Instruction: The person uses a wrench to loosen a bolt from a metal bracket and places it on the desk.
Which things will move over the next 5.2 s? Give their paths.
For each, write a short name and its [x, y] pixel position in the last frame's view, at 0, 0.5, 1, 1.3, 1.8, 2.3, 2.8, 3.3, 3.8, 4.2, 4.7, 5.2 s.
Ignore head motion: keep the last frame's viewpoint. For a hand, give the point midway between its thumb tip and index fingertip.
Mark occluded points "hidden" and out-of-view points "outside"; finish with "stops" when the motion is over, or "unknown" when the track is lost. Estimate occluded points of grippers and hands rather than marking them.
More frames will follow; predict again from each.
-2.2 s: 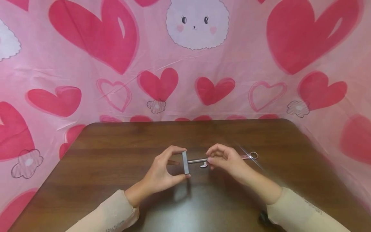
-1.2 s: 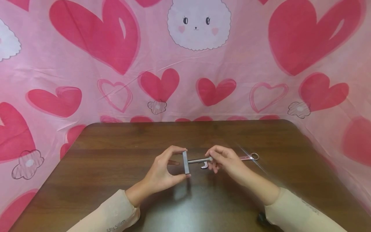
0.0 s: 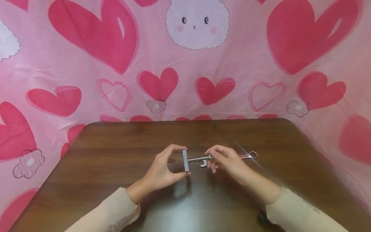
gray square metal bracket: [185, 160] [186, 161] [186, 159] [186, 160] [186, 160] [185, 161] [184, 161] [185, 161] [184, 162] [184, 162] [180, 163] [174, 162]
left hand: [188, 164] [188, 164] [188, 162] [188, 163] [188, 163] [187, 164] [187, 165] [187, 164] [187, 165] [186, 166] [181, 166] [175, 165]
right hand: [207, 156] [207, 159] [206, 158] [206, 159] [206, 158] [206, 160] [206, 160] [207, 157] [205, 160] [205, 162] stops

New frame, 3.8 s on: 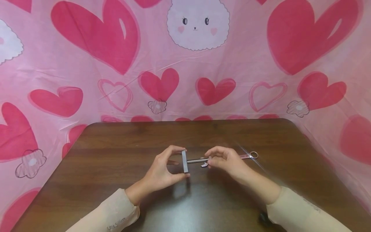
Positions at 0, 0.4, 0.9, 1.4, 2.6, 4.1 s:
gray square metal bracket: [185, 162] [185, 162] [181, 163] [174, 162] [168, 165] [165, 169]
silver hex bolt: [199, 160] [199, 162] [198, 161] [196, 161] [191, 167] [187, 174]
left hand: [188, 165] [187, 166] [182, 166] [176, 165] [168, 167] [162, 170]
right hand: [206, 160] [206, 162] [206, 162] [203, 162] [196, 168] [194, 174]

